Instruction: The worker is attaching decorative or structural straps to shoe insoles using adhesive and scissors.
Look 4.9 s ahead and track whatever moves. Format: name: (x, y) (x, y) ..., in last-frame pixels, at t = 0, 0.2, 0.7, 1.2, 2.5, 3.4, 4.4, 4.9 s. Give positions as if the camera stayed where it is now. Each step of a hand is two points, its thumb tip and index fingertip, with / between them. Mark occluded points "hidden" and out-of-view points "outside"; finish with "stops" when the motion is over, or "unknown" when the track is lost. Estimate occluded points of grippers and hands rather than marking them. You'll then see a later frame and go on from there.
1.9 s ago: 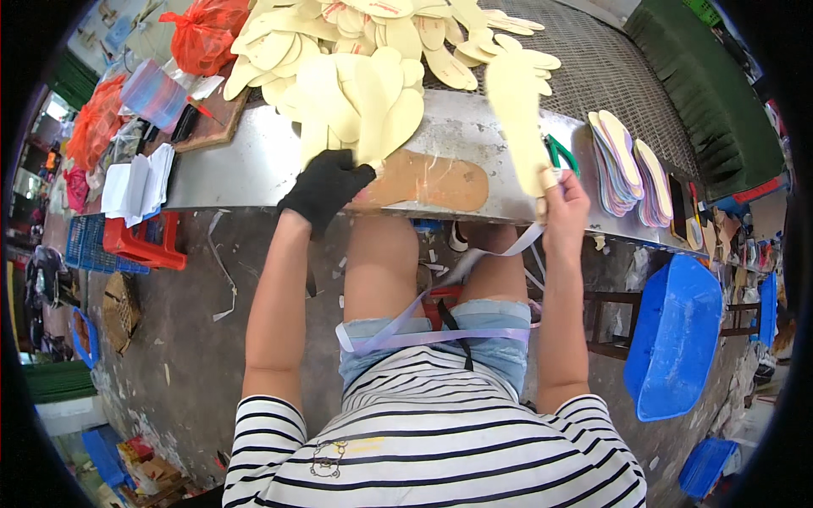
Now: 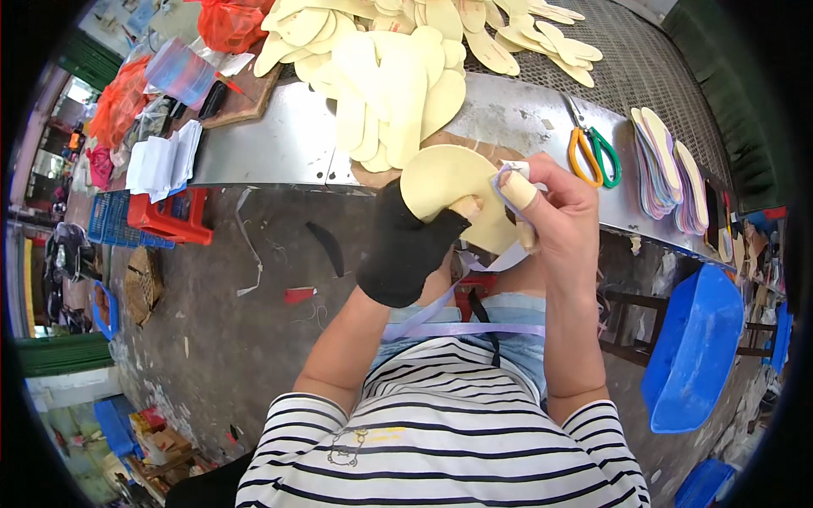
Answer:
pale yellow insole: (460, 193) (462, 193) (445, 183) (459, 188) (431, 153) (472, 183) (423, 279) (450, 284)
long lavender ribbon strip: (506, 258) (500, 261) (503, 274) (510, 272) (491, 264) (496, 256) (502, 242) (529, 240)
left hand: (475, 205)/(472, 177) (476, 206)/(473, 174) (470, 152)/(473, 131) (482, 156)/(483, 131) (463, 156)/(462, 137) (490, 201)/(483, 174) (460, 269)/(455, 253) (473, 271)/(471, 276)
right hand: (507, 186)/(503, 182) (510, 184)/(524, 185) (507, 184)/(498, 185) (491, 210)/(493, 210) (477, 233)/(480, 232) (503, 167)/(501, 179) (510, 239)/(502, 220) (552, 246)/(554, 233)

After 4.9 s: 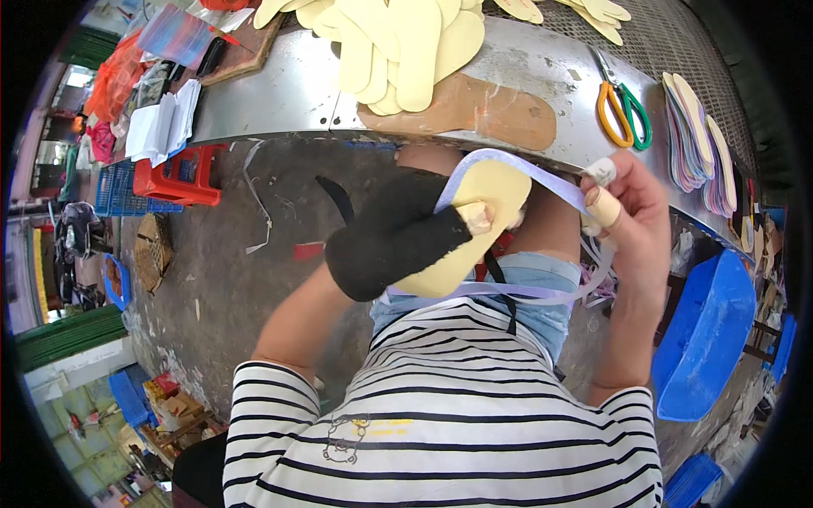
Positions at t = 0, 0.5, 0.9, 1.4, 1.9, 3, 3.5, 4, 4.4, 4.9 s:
pale yellow insole: (465, 235) (486, 205) (460, 180) (448, 155) (445, 152) (410, 181) (432, 182) (463, 143) (483, 150) (509, 205)
scissors with orange and green handles: (616, 98) (616, 98) (616, 98) (616, 98) (616, 98) (547, 246) (512, 233) (597, 100) stops
long lavender ribbon strip: (559, 188) (519, 181) (495, 172) (479, 146) (495, 192) (426, 130) (462, 140) (383, 215) stops
left hand: (493, 221)/(490, 228) (493, 172)/(491, 134) (483, 122)/(489, 119) (473, 144)/(481, 128) (475, 162)/(476, 150) (374, 120)/(405, 125) (421, 130)/(446, 122) (496, 146)/(496, 133) (487, 118)/(497, 120) (522, 176)/(516, 194)
right hand: (586, 197)/(587, 182) (529, 189)/(534, 179) (511, 181)/(509, 177) (494, 157)/(490, 154) (504, 208)/(502, 202) (535, 292)/(547, 235) (494, 270)/(520, 244) (533, 162)/(534, 169) (514, 175)/(523, 188) (552, 124)/(551, 139)

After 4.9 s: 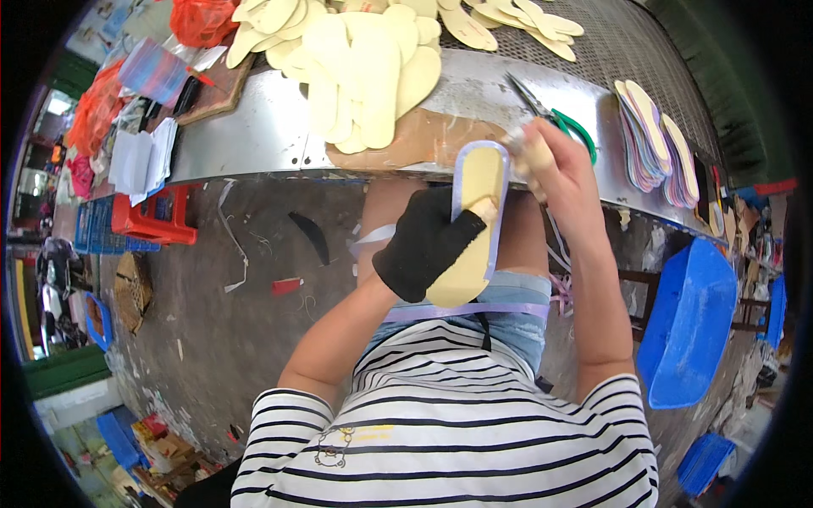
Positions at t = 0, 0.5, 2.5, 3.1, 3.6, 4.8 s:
pale yellow insole: (473, 229) (470, 228) (496, 105) (496, 123) (631, 103) hidden
long lavender ribbon strip: (375, 235) (375, 235) (459, 204) (472, 219) (456, 172) (481, 223)
left hand: (482, 202)/(479, 219) (461, 138)/(470, 146) (462, 164)/(477, 176) (479, 193)/(482, 180) (438, 137)/(462, 154) (389, 113)/(360, 91)
right hand: (506, 152)/(507, 166) (484, 169)/(499, 183) (522, 179)/(512, 157) (523, 175)/(514, 170) (663, 137)/(659, 133) (553, 148)/(542, 132)

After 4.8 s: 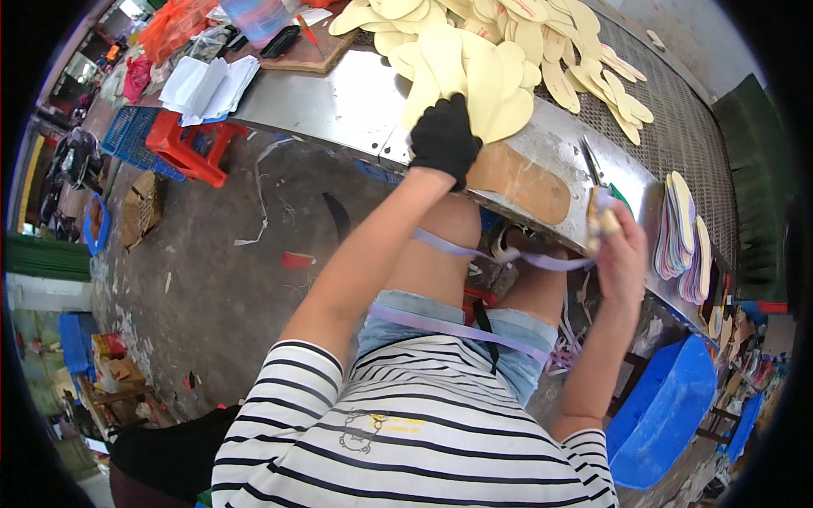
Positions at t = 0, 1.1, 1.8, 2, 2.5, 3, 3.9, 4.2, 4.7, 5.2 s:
pale yellow insole: (481, 84) (531, 175) (530, 184) (514, 163) (524, 170) (489, 158) (498, 171) (505, 220) (490, 268) (528, 248)
long lavender ribbon strip: (533, 260) (552, 257) (555, 282) (536, 287) (541, 290) (517, 296) (505, 301) (518, 260) (587, 229) (590, 217)
left hand: (473, 136)/(455, 107) (542, 202)/(540, 172) (551, 179)/(558, 158) (544, 146)/(548, 129) (550, 144)/(553, 124) (512, 143)/(523, 137) (529, 179)/(530, 158) (491, 205)/(498, 149) (526, 268)/(525, 252) (544, 206)/(548, 205)
right hand: (607, 215)/(600, 199) (584, 198)/(585, 192) (562, 187)/(560, 182) (563, 196)/(556, 195) (544, 211)/(546, 211) (542, 218)/(538, 214) (517, 226)/(514, 228) (536, 253)/(539, 245) (628, 229)/(630, 210) (616, 235)/(624, 225)

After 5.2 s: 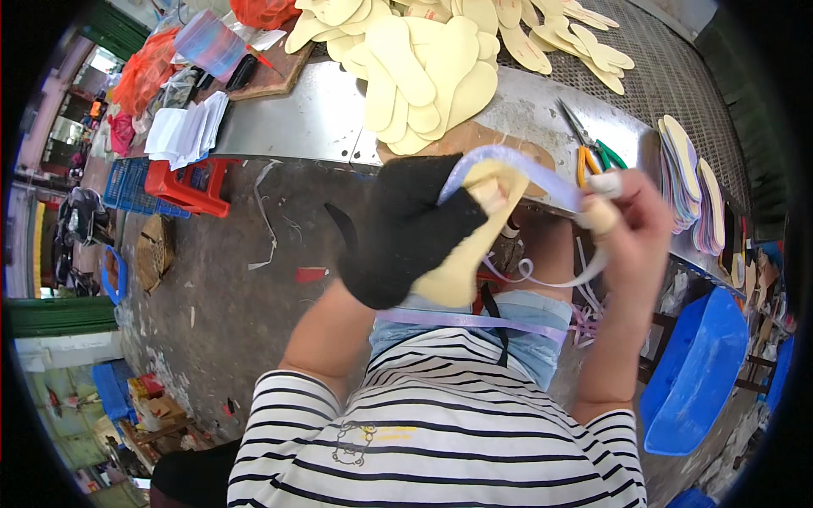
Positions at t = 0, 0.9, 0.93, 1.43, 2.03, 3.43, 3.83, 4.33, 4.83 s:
pale yellow insole: (473, 239) (452, 262) (457, 259) (489, 226) (484, 218) (457, 178) (438, 169) (421, 247) (409, 204)
scissors with orange and green handles: (591, 150) (591, 150) (591, 150) (591, 150) (591, 150) (591, 150) (591, 150) (591, 153) (514, 262)
long lavender ribbon strip: (554, 187) (553, 215) (553, 212) (513, 213) (522, 279) (518, 251) (494, 285) (468, 225) (425, 162)
left hand: (487, 187)/(498, 183) (482, 207)/(482, 199) (487, 213)/(486, 207) (501, 173)/(502, 130) (489, 152)/(493, 121) (476, 169)/(485, 147) (455, 155)/(462, 143) (413, 180)/(430, 196) (377, 144)/(430, 132)
right hand: (594, 200)/(602, 186) (573, 219)/(575, 204) (577, 222)/(579, 205) (513, 224)/(516, 220) (521, 193)/(521, 197) (493, 175)/(487, 169) (501, 204)/(499, 205) (606, 173)/(617, 158) (501, 299)/(523, 259)

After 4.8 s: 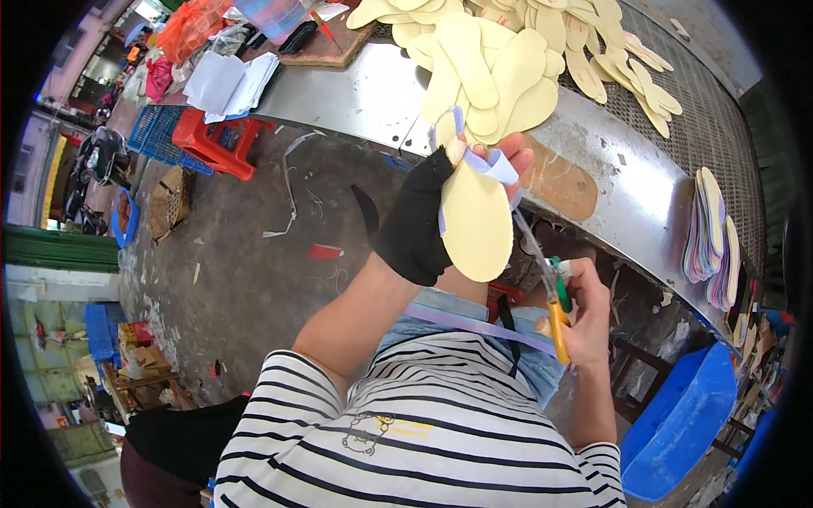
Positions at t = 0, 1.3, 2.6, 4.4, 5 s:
pale yellow insole: (471, 203) (534, 211) (532, 295) (547, 227) (566, 172)
scissors with orange and green handles: (550, 279) (622, 190) stops
long lavender ribbon strip: (493, 165) (418, 227) stops
left hand: (455, 136)/(503, 137) (552, 224)/(551, 220) (560, 218)/(549, 218) (535, 218)/(538, 203) (538, 181)/(541, 184)
right hand: (532, 313)/(559, 278) (545, 252)/(555, 252) (587, 239)/(566, 211) (586, 200)/(575, 201) (588, 225)/(587, 215)

